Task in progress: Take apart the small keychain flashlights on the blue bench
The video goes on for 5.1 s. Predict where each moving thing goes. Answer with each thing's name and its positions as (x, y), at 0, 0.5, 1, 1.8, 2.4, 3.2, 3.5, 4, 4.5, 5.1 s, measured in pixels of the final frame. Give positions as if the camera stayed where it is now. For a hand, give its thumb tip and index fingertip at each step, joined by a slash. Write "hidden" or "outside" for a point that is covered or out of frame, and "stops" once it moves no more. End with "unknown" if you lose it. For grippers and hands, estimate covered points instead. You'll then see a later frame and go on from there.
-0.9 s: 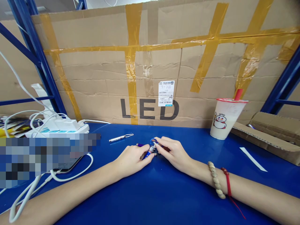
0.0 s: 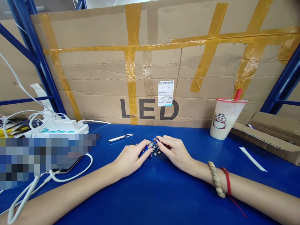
blue keychain flashlight body: (146, 148) (145, 149) (151, 151) (150, 151) (147, 151) (151, 148) stops
left hand: (152, 149)/(153, 147) (151, 149)/(155, 141) (154, 155)/(153, 153) (154, 154)/(154, 152) (152, 151)/(153, 148) (150, 151)/(152, 147) (150, 150)/(152, 146) (151, 149)/(151, 147) (152, 150)/(152, 145) (152, 150)/(151, 154)
right hand: (158, 142)/(156, 148) (159, 141)/(156, 146) (159, 140)/(154, 140) (165, 137)/(158, 134) (160, 135)/(156, 140) (155, 143)/(162, 152) (154, 144)/(160, 151) (156, 141)/(162, 152) (155, 138)/(161, 152) (158, 138)/(167, 153)

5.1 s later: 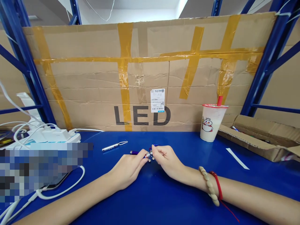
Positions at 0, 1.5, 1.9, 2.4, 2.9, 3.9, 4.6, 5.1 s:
blue keychain flashlight body: (146, 156) (147, 164) (147, 163) (143, 156) (142, 157) (142, 157) (142, 157) hidden
silver keychain flashlight body: (110, 148) (110, 148) (110, 148) (110, 148) (110, 148) (118, 149) (138, 151) (143, 156)
silver flashlight cap with clip: (123, 143) (123, 143) (123, 143) (123, 143) (123, 143) (127, 145) (145, 147) (149, 154)
left hand: (145, 157)/(145, 161) (150, 166)/(150, 165) (149, 164)/(153, 163) (142, 158)/(147, 155) (130, 147)/(126, 142) (126, 145)/(126, 145) (140, 151)/(146, 143) (144, 158)/(152, 147)
right hand: (151, 145)/(160, 159) (159, 148)/(166, 153) (156, 150)/(164, 156) (154, 151)/(165, 157) (155, 161)/(166, 164) (154, 158)/(156, 162) (150, 158)/(148, 146) (149, 158)/(148, 152)

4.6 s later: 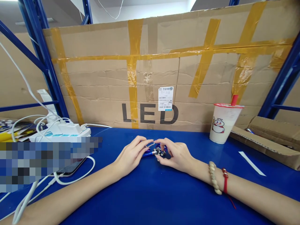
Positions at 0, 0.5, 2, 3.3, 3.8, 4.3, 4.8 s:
silver keychain flashlight body: (146, 147) (151, 153) (150, 158) (147, 154) (148, 152) (154, 156) (146, 148)
silver flashlight cap with clip: (153, 144) (157, 151) (155, 159) (154, 147) (154, 147) (155, 144) (162, 141)
left hand: (147, 148)/(153, 140) (151, 155)/(159, 145) (152, 154)/(148, 158) (151, 154)/(151, 154) (151, 153)/(147, 154) (154, 159)/(155, 154) (149, 150)/(148, 146)
right hand: (157, 155)/(155, 143) (155, 155)/(154, 149) (155, 159)/(153, 154) (156, 150)/(155, 147) (156, 150)/(155, 148) (158, 149)/(155, 144) (164, 142)/(163, 143)

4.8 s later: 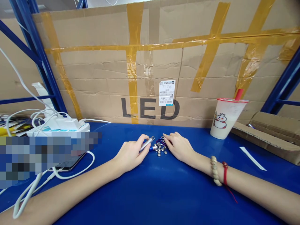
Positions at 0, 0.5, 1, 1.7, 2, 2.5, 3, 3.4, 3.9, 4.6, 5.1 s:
blue keychain flashlight body: (153, 148) (153, 148) (153, 148) (153, 148) (153, 148) (153, 148) (153, 148) hidden hidden (139, 145) hidden
silver keychain flashlight body: (147, 143) (148, 145) (151, 147) (151, 150) (148, 152) (146, 151) (147, 151) (145, 148) (141, 146) (140, 148) (139, 148)
left hand: (149, 145)/(148, 141) (151, 146)/(149, 143) (153, 149)/(151, 148) (150, 145)/(144, 153) (151, 148)/(148, 151) (152, 149)/(149, 148) (152, 152)/(154, 143) (148, 148)/(152, 143) (142, 148)/(146, 145) (140, 139)/(142, 138) (141, 149)/(141, 145)
right hand: (165, 137)/(164, 138) (159, 136)/(157, 139) (156, 142)/(157, 147) (156, 145)/(156, 147) (157, 142)/(156, 144) (156, 143)/(157, 145) (155, 152)/(154, 151) (153, 152)/(150, 147) (156, 146)/(155, 144) (154, 150)/(150, 143) (155, 150)/(152, 149)

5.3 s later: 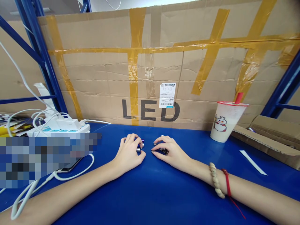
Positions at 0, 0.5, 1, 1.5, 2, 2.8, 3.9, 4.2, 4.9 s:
silver keychain flashlight body: (139, 150) (139, 150) (139, 155) (138, 161) (138, 170) (138, 170) (138, 170) (138, 170) (200, 201)
purple keychain flashlight body: (141, 143) hidden hidden hidden hidden (132, 151) stops
left hand: (140, 151)/(141, 149) (136, 152)/(141, 150) (141, 153)/(145, 150) (140, 154)/(145, 150) (149, 155)/(146, 139) (198, 159)/(208, 146) (168, 158)/(162, 157) (187, 177)/(187, 174) (185, 182)/(191, 180)
right hand: (154, 153)/(152, 152) (154, 153)/(153, 152) (154, 154)/(153, 153) (152, 155)/(153, 155) (160, 142)/(160, 142) (163, 127)/(165, 127) (167, 150)/(167, 149) (171, 146)/(170, 145) (173, 141)/(170, 141)

